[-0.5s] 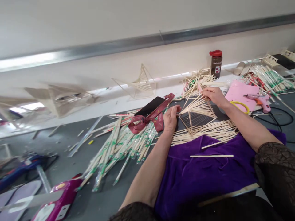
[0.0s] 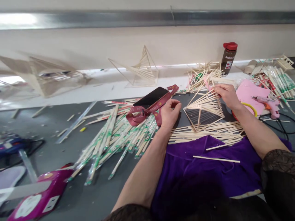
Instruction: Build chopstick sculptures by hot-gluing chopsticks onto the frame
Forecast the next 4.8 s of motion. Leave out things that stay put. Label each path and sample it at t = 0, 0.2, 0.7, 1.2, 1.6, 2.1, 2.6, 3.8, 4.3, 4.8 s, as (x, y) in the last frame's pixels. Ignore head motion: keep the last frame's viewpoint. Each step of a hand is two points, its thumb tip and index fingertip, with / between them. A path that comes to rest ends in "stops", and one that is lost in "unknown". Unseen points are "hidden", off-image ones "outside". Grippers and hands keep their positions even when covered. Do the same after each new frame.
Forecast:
bunch of unwrapped wooden chopsticks: (206, 133) (206, 133) (206, 134) (206, 137) (207, 138) (205, 139) (205, 139) (209, 139) (205, 140) (205, 140)
left hand: (180, 104)/(180, 103) (183, 112)/(183, 114) (193, 134)/(191, 127) (195, 146)/(197, 141) (194, 140)/(194, 136) (190, 123)/(190, 123) (184, 121)/(184, 123) (207, 139)/(209, 139) (184, 108)/(186, 105) (185, 107)/(187, 102)

